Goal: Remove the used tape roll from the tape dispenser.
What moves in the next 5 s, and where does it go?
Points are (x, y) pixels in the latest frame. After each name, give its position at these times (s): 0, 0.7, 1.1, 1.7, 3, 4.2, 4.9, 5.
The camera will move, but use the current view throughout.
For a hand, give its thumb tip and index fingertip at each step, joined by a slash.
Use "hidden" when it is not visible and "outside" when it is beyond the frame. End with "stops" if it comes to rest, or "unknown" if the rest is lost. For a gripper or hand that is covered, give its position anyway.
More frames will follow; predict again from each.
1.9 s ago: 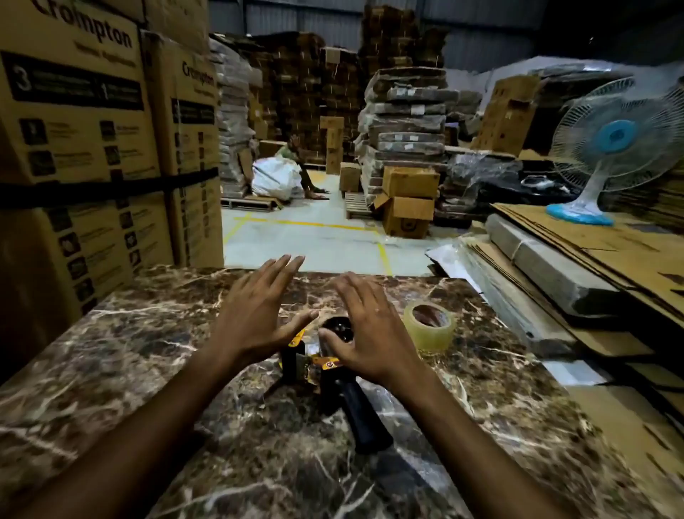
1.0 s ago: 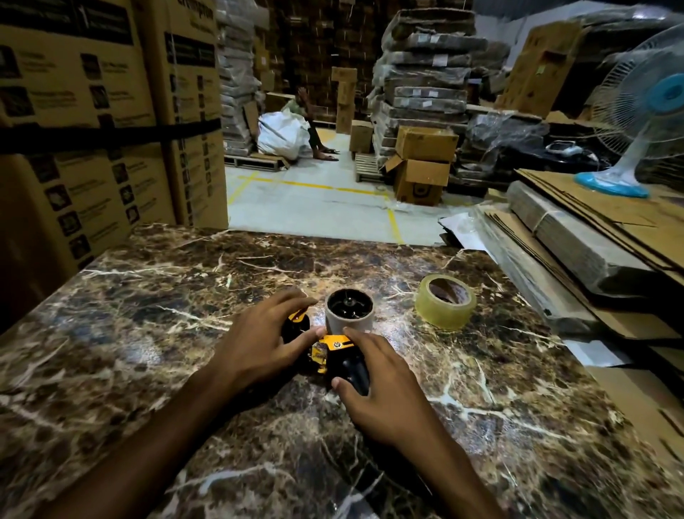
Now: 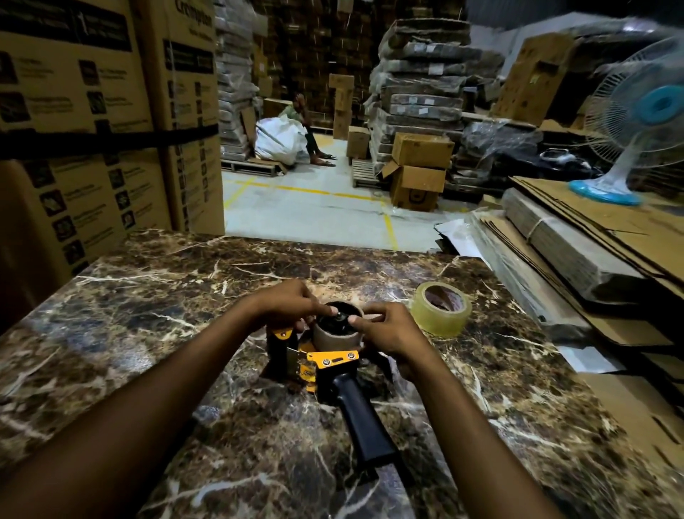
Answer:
yellow and black tape dispenser: (332, 364) (331, 372) (332, 381) (331, 383) (329, 395) (330, 386) (332, 379) (333, 378)
used cardboard tape core: (338, 326) (339, 331) (339, 336) (337, 336) (333, 337) (332, 330) (340, 314) (342, 312)
left hand: (332, 311)/(318, 320) (333, 316)/(325, 325) (332, 319)/(328, 328) (333, 321)/(326, 332) (325, 329)/(322, 332) (301, 331)/(314, 320) (311, 314)/(325, 306) (313, 316)/(328, 304)
right hand: (350, 320)/(355, 316) (342, 314)/(341, 321) (342, 316)/(339, 319) (337, 325)/(344, 334) (330, 330)/(349, 334) (347, 362)/(346, 314) (331, 344)/(347, 295) (332, 344)/(347, 296)

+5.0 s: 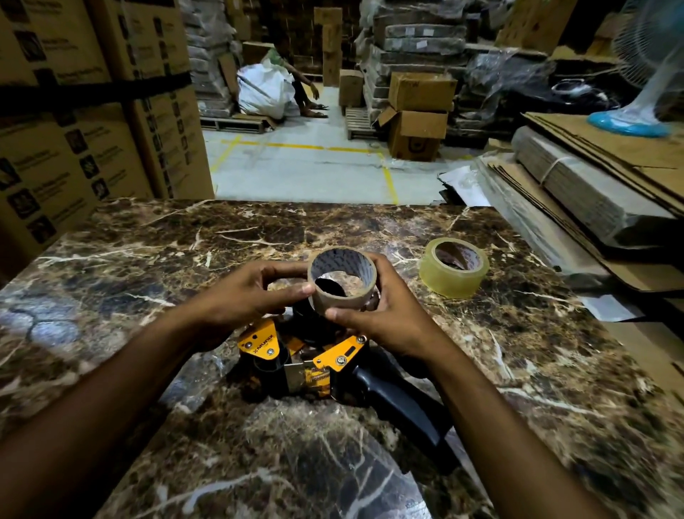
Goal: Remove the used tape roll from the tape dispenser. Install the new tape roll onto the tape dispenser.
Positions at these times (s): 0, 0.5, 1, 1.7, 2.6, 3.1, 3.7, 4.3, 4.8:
yellow and black tape dispenser: (335, 360) (335, 361) (338, 357) (342, 354) (348, 355) (348, 354) (348, 356) (343, 354) (300, 354)
used cardboard tape core: (342, 281) (377, 296) (486, 336) (490, 332) (480, 341) stops
full yellowish clear tape roll: (453, 266) (453, 266) (453, 266) (453, 266) (439, 264) (376, 250) (338, 284) (335, 288) (311, 289)
left hand: (307, 289)/(325, 274) (317, 309)/(325, 267) (321, 305)/(326, 259) (335, 302)/(337, 260) (332, 311)/(326, 256) (310, 308)/(306, 257) (298, 356)/(293, 299) (283, 359)/(289, 301) (248, 343)/(260, 288)
right hand: (332, 320)/(347, 262) (357, 329)/(382, 265) (454, 355)/(486, 294) (450, 328)/(478, 275) (426, 285)/(440, 234) (367, 275)/(365, 219) (345, 309)/(322, 253) (343, 319)/(319, 259) (310, 319)/(294, 261)

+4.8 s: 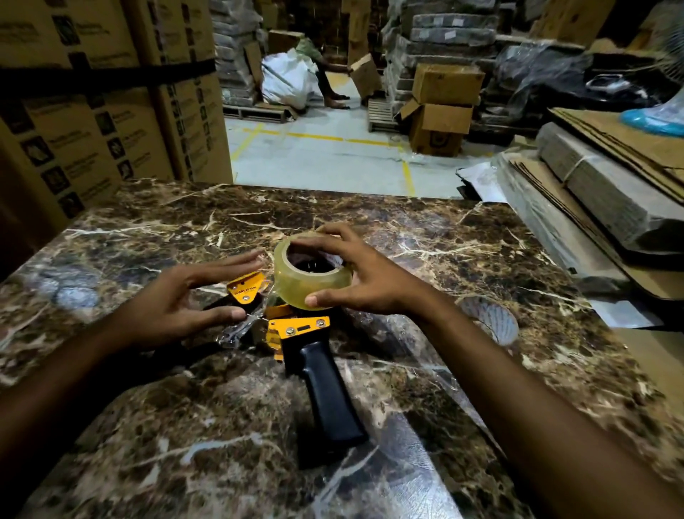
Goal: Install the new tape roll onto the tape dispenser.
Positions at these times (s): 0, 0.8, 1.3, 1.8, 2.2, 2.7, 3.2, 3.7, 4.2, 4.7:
full yellowish clear tape roll: (312, 271) (302, 273) (297, 280) (297, 284) (301, 288) (300, 285) (299, 289) stops
left hand: (250, 318)/(264, 267) (282, 261)/(283, 233) (286, 270)/(297, 231) (287, 285)/(299, 241) (288, 290)/(304, 251) (288, 292)/(292, 255) (252, 313)/(267, 262) (236, 324)/(256, 260) (224, 322)/(235, 273) (232, 342)/(245, 303)
right hand: (310, 299)/(298, 243) (293, 288)/(300, 233) (299, 274)/(305, 226) (295, 280)/(302, 232) (297, 292)/(305, 248) (290, 295)/(305, 250) (290, 297)/(306, 251) (282, 300)/(310, 255) (297, 307)/(319, 265) (302, 305)/(317, 253)

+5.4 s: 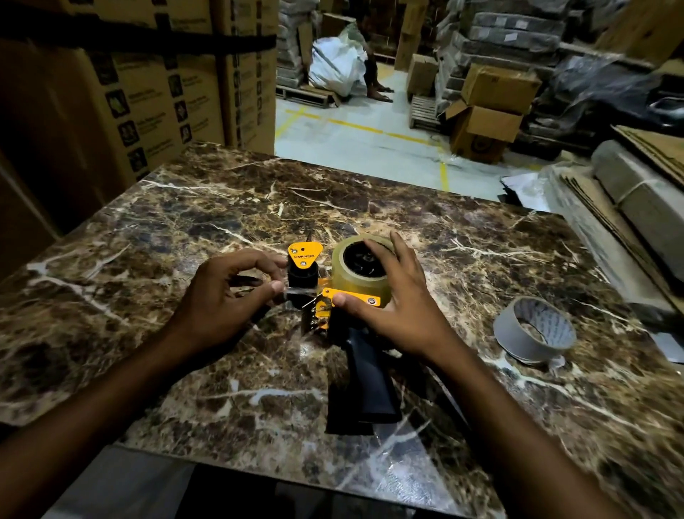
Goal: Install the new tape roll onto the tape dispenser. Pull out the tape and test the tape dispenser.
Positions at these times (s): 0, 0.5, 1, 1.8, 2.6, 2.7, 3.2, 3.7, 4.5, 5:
yellow and black tape dispenser: (349, 304) (349, 301) (344, 300) (345, 299) (345, 300) (345, 299) (344, 299) (344, 302) (338, 299) (337, 297)
left hand: (279, 282)/(281, 285) (265, 296)/(262, 300) (255, 301)/(246, 306) (316, 328)/(313, 254) (282, 295)/(282, 239) (284, 294)/(267, 265) (299, 301)/(274, 314) (300, 301)/(276, 316) (301, 296)/(276, 310) (299, 294)/(279, 304)
right hand: (339, 299)/(364, 237) (337, 296)/(372, 244) (330, 295)/(366, 245) (331, 297)/(367, 243) (332, 296)/(368, 243) (331, 296)/(368, 242) (332, 293)/(369, 239) (341, 316)/(390, 298) (322, 330)/(326, 341) (317, 326)/(326, 337)

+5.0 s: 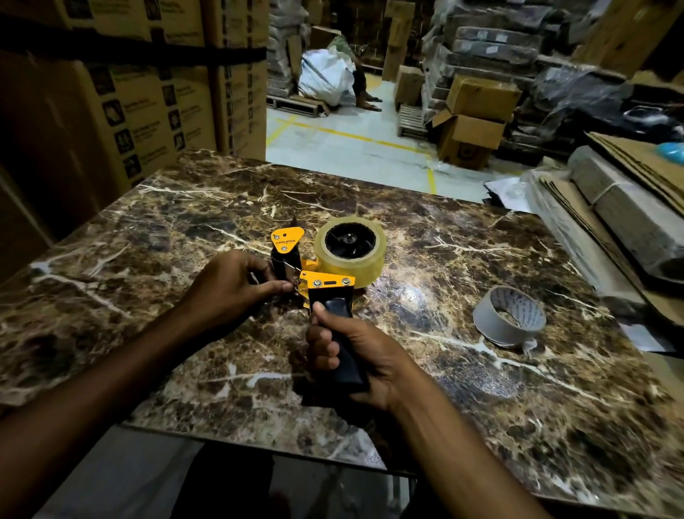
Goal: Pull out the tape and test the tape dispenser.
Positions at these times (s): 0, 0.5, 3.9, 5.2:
yellow and black tape dispenser: (327, 286) (335, 285) (532, 494) outside
full yellowish clear tape roll: (351, 249) (357, 250) (532, 389) outside
left hand: (292, 286)/(273, 296) (272, 276)/(260, 277) (406, 509)/(397, 406) outside/(551, 492)
right hand: (308, 311)/(317, 322) (317, 306)/(326, 316) outside outside

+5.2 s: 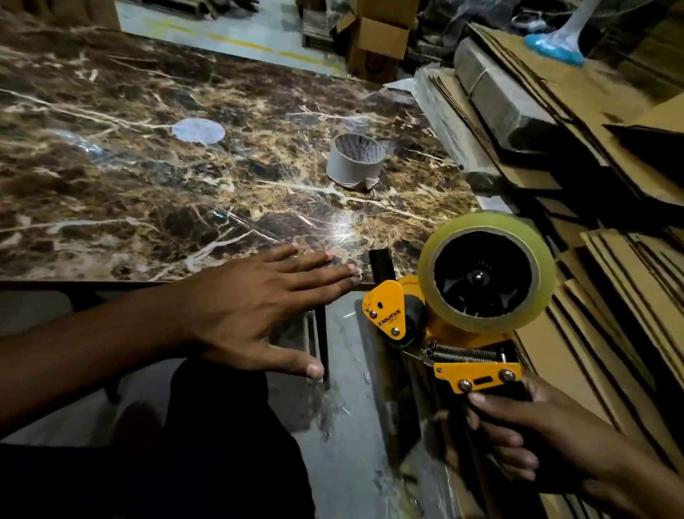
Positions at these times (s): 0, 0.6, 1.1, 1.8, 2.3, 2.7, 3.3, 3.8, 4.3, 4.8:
yellow and black tape dispenser: (477, 372) (477, 404) (470, 402) (435, 410) (428, 416) (442, 430) (363, 252) (218, 114) (212, 128) (217, 130)
full yellowish clear tape roll: (485, 272) (496, 304) (486, 299) (462, 307) (459, 329) (487, 346) (414, 144) (238, 76) (232, 100) (242, 100)
left hand: (320, 365)/(359, 270) (318, 375)/(362, 276) (317, 377)/(361, 273) (319, 389)/(359, 277) (323, 387)/(359, 275) (326, 395)/(361, 275) (254, 299)/(267, 190) (140, 195)/(141, 123) (159, 195)/(155, 131) (163, 191)/(151, 122)
right hand: (467, 408)/(467, 425) (473, 459)/(464, 435) (461, 444)/(468, 438) (417, 439)/(438, 461) (409, 448)/(431, 465) (418, 454)/(439, 489) (355, 298)/(348, 312) (212, 131)/(198, 159) (210, 147)/(226, 180) (208, 143)/(238, 111)

